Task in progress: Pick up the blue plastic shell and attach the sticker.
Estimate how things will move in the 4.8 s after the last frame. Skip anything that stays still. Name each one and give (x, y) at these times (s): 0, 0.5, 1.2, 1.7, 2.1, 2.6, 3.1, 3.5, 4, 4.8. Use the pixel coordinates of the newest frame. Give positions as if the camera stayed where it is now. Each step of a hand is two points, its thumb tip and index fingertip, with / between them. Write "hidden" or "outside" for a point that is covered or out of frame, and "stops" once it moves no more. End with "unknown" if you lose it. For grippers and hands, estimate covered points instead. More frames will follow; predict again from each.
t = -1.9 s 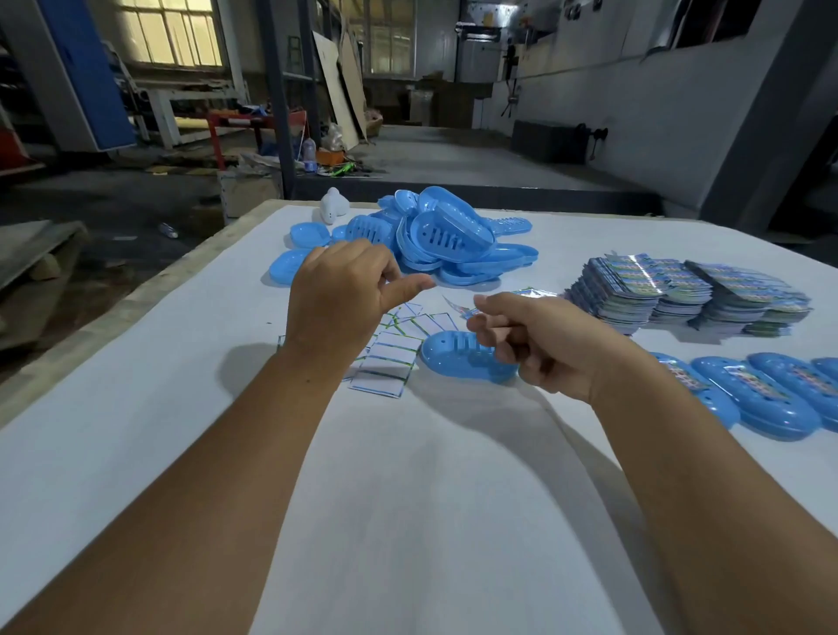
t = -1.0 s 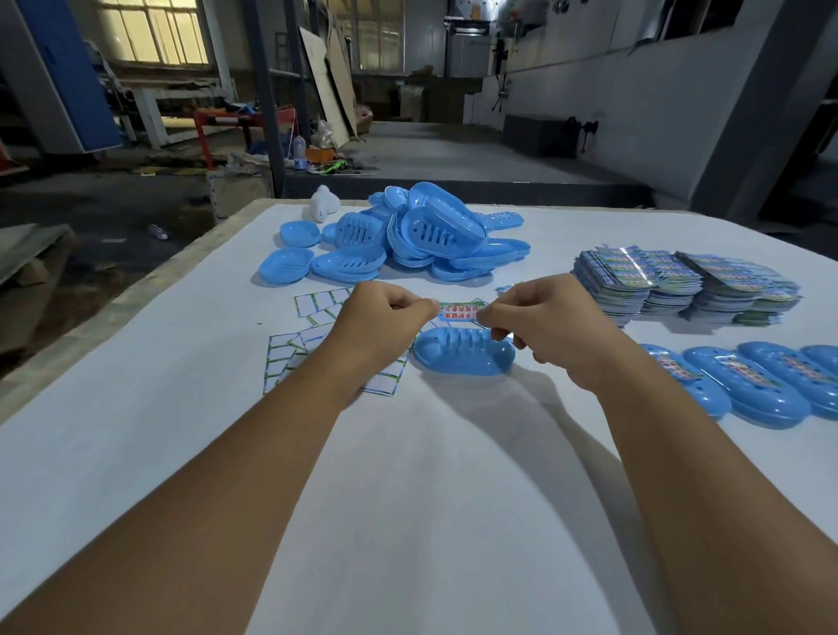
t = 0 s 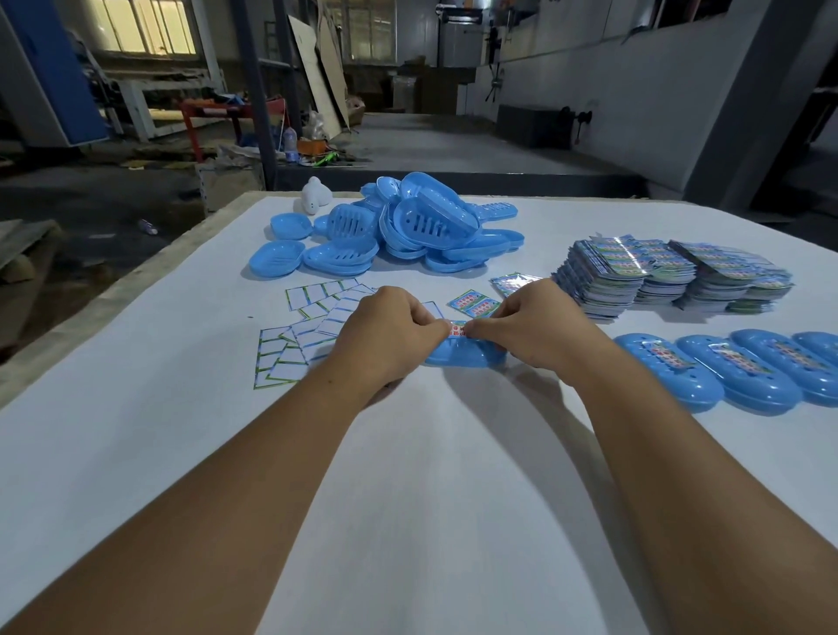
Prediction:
blue slotted plastic shell: (461, 347) (463, 349) (465, 346) (461, 338) (563, 345) (595, 353) (629, 361) (658, 368) stops
colorful rectangular sticker: (457, 330) (459, 330) (462, 329) (461, 332) hidden hidden hidden (659, 358) stops
blue slotted plastic shell: (338, 255) (338, 255) (338, 255) (338, 255) (338, 255) (338, 255) (338, 255) (338, 255) (338, 255) (345, 229)
left hand: (446, 319)/(430, 334) (451, 317)/(424, 329) (446, 300)/(422, 313) (433, 290)/(414, 311) (435, 291)/(415, 311) (441, 300)/(419, 318) (440, 302)/(417, 322) (428, 299)/(407, 317) (366, 265)/(360, 272) (352, 228)/(348, 231)
right hand: (462, 324)/(502, 335) (468, 324)/(503, 337) (467, 308)/(501, 327) (434, 361)/(451, 305) (533, 336)/(569, 316) (578, 353)/(610, 332) (590, 337)/(616, 312) (465, 292)/(469, 275) (451, 299)/(450, 294) (455, 280)/(453, 273)

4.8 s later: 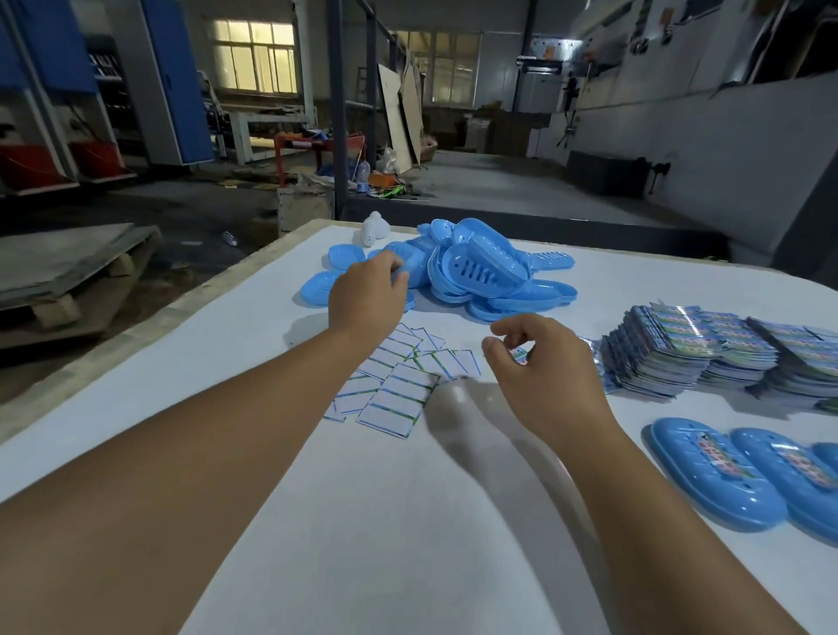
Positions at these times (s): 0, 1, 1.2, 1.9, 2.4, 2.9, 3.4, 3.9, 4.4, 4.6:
blue slotted plastic shell: (393, 268) (489, 367) (478, 401) (472, 406) (472, 406) (466, 408) stops
sheet of colorful stickers: (521, 356) (521, 356) (521, 356) (521, 356) (509, 370) (514, 372) (514, 343) (471, 363) (493, 355) (492, 357)
colorful rectangular sticker: hidden hidden hidden hidden hidden hidden (519, 305) (453, 333) (483, 316) (483, 320)
left hand: (399, 268)/(395, 270) (429, 321)/(423, 343) (470, 360)/(468, 344) (476, 381)/(479, 373) (478, 379)/(481, 376) (472, 379)/(476, 380) (491, 336)/(487, 348) (470, 335)/(458, 311) (449, 319)/(450, 305) (449, 322)/(449, 304)
right hand: (493, 335)/(492, 327) (483, 389)/(499, 341) (471, 424)/(479, 376) (533, 377)/(552, 387) (515, 371)/(537, 394) (506, 379)/(521, 387) (519, 318)/(521, 311) (477, 374)/(474, 331) (495, 351)/(497, 320) (493, 354)/(496, 320)

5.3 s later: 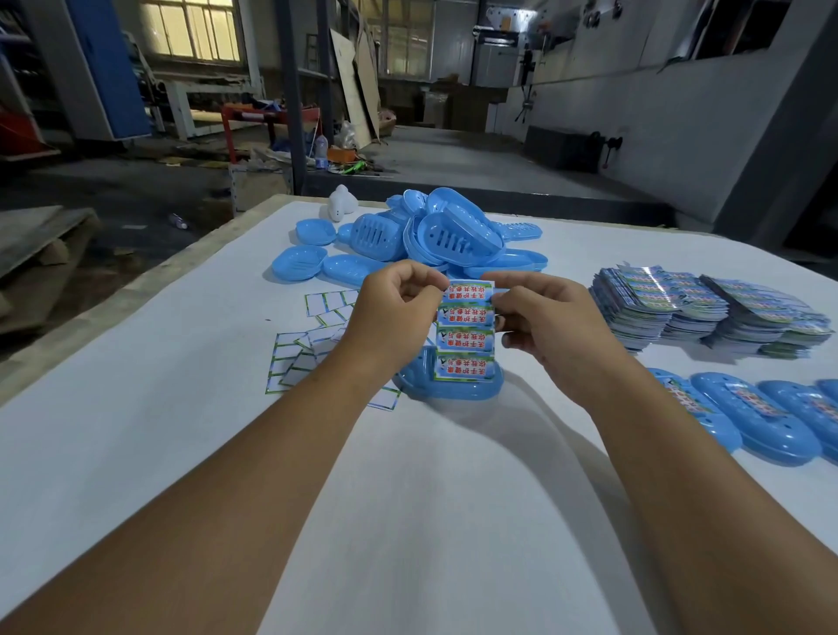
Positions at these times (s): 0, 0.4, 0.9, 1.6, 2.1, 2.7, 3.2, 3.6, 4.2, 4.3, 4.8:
sheet of colorful stickers: (466, 330) (448, 332) (448, 336) (499, 337) (520, 345) (511, 331) (527, 340) (524, 366) stops
colorful rectangular sticker: (467, 292) (465, 294) (462, 302) (454, 293) (463, 303) (462, 299) (456, 298) (471, 308) (489, 328) (498, 320) (473, 304)
colorful rectangular sticker: (465, 368) hidden hidden (498, 370) (525, 376) (520, 367) (548, 380) stops
left hand: (430, 287)/(447, 286) (457, 285)/(463, 290) (456, 287)/(456, 303) (428, 273)/(426, 294) (439, 287)/(434, 307) (441, 278)/(440, 300) (442, 279)/(431, 293) (465, 285)/(434, 289) (482, 305)/(431, 285) (479, 313)/(426, 289) (457, 284)/(447, 314)
right hand: (493, 298)/(479, 280) (474, 308)/(472, 278) (467, 311)/(474, 282) (530, 289)/(514, 290) (542, 307)/(519, 293) (473, 312)/(503, 262) (493, 334)/(497, 278) (512, 294)/(522, 311) (496, 331)/(509, 348) (504, 313)/(513, 330) (495, 286)/(495, 303)

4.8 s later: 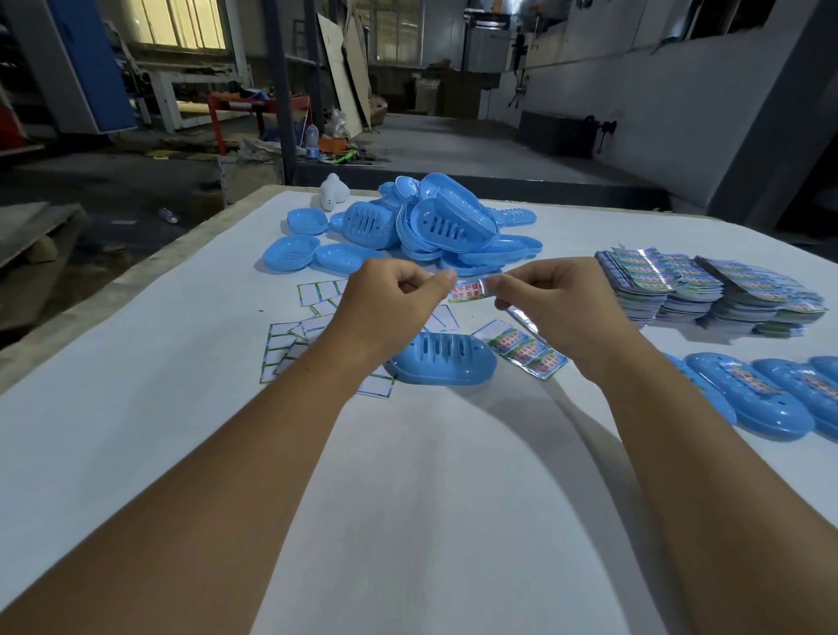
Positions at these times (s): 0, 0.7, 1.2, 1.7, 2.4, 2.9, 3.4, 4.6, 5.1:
sheet of colorful stickers: (521, 350) (521, 350) (521, 350) (521, 350) (521, 350) (521, 350) (517, 348) (477, 289) (478, 313)
colorful rectangular sticker: (467, 289) (462, 287) (447, 338) (444, 343) stops
colorful rectangular sticker: (545, 363) (545, 363) hidden hidden hidden hidden hidden (493, 252) (478, 275)
left hand: (450, 269)/(442, 300) (448, 285)/(441, 303) (440, 328)/(410, 346) (436, 341)/(412, 347) (439, 334)/(409, 335) (430, 315)/(395, 327) (427, 292)/(399, 319) (457, 281)/(460, 293) (440, 270)/(448, 293)
right hand: (489, 271)/(489, 288) (484, 270)/(480, 289) (453, 330)/(470, 344) (452, 340)/(462, 345) (453, 335)/(482, 350) (490, 309)/(524, 342) (508, 343)/(539, 336) (507, 263)/(494, 260) (492, 268)/(490, 252)

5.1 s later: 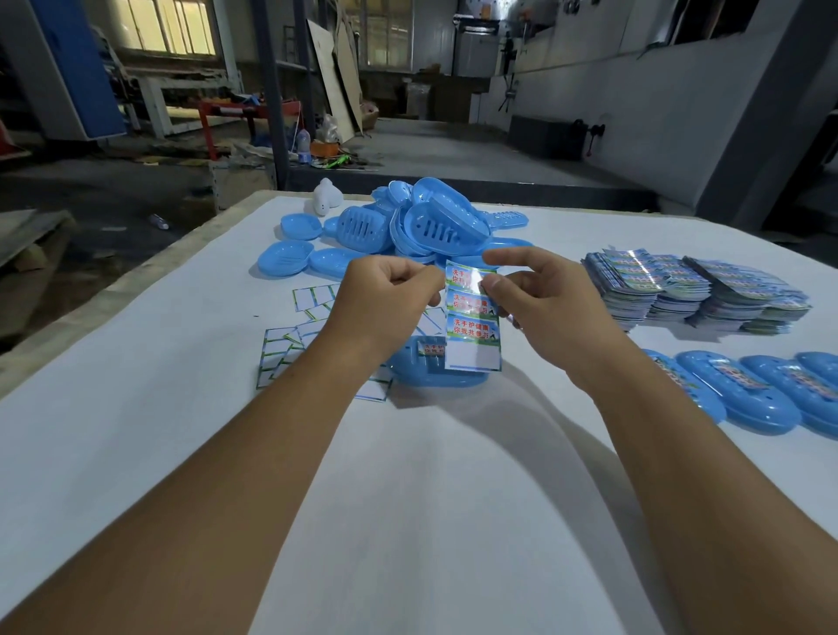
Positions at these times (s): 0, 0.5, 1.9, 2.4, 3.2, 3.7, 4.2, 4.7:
sheet of colorful stickers: (473, 316) (459, 310) (460, 318) (459, 293) (454, 306) (453, 302) (475, 289) (506, 295)
colorful rectangular sticker: (471, 278) (470, 272) hidden (462, 254) (457, 263) (457, 265) (456, 262) (451, 267)
left hand: (434, 273)/(442, 296) (455, 289)/(448, 279) (464, 295)/(473, 286) (435, 267)/(433, 257) (454, 265)/(454, 275) (447, 261)/(442, 278) (440, 261)/(436, 281) (425, 258)/(414, 271)
right hand: (486, 270)/(483, 255) (480, 276)/(497, 276) (486, 281)/(469, 295) (492, 261)/(479, 272) (461, 276)/(453, 294) (477, 274)/(466, 294) (511, 256)/(498, 272) (539, 258)/(527, 272)

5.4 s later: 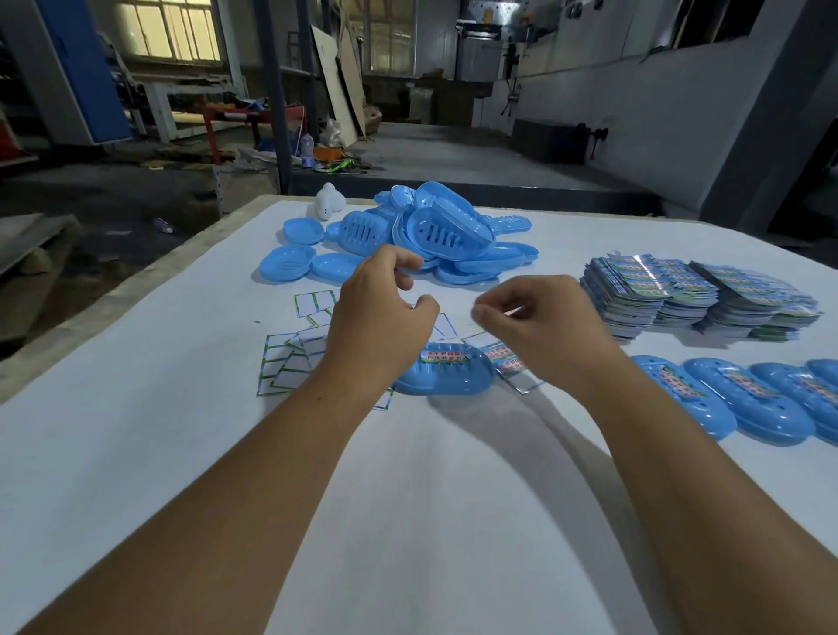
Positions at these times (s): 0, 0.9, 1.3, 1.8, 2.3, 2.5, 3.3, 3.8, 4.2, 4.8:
blue slotted plastic shell: (443, 369) (437, 378) (406, 375) stops
colorful rectangular sticker: (445, 356) (437, 365) (410, 363) stops
colorful rectangular sticker: hidden hidden hidden hidden hidden hidden hidden (424, 308) (433, 305) (447, 300)
blue slotted plastic shell: (446, 233) (446, 233) (438, 233) (457, 230) (457, 299) (445, 331) (434, 350) stops
left hand: (427, 293)/(419, 261) (412, 289)/(406, 258) (400, 293)/(400, 269) (392, 281)/(389, 258) (385, 279)/(380, 257) (386, 279)/(381, 257) (415, 297)/(408, 254) (440, 301)/(434, 249) (464, 313)/(439, 249) (421, 290)/(418, 270)
right hand: (475, 308)/(476, 316) (437, 339)/(441, 333) (453, 259)/(452, 244) (458, 230)/(455, 236) (474, 258)/(461, 272) (465, 288)/(447, 304) (433, 336)/(434, 308) (450, 298)/(436, 313) (451, 301)/(446, 314) (468, 298)/(463, 308)

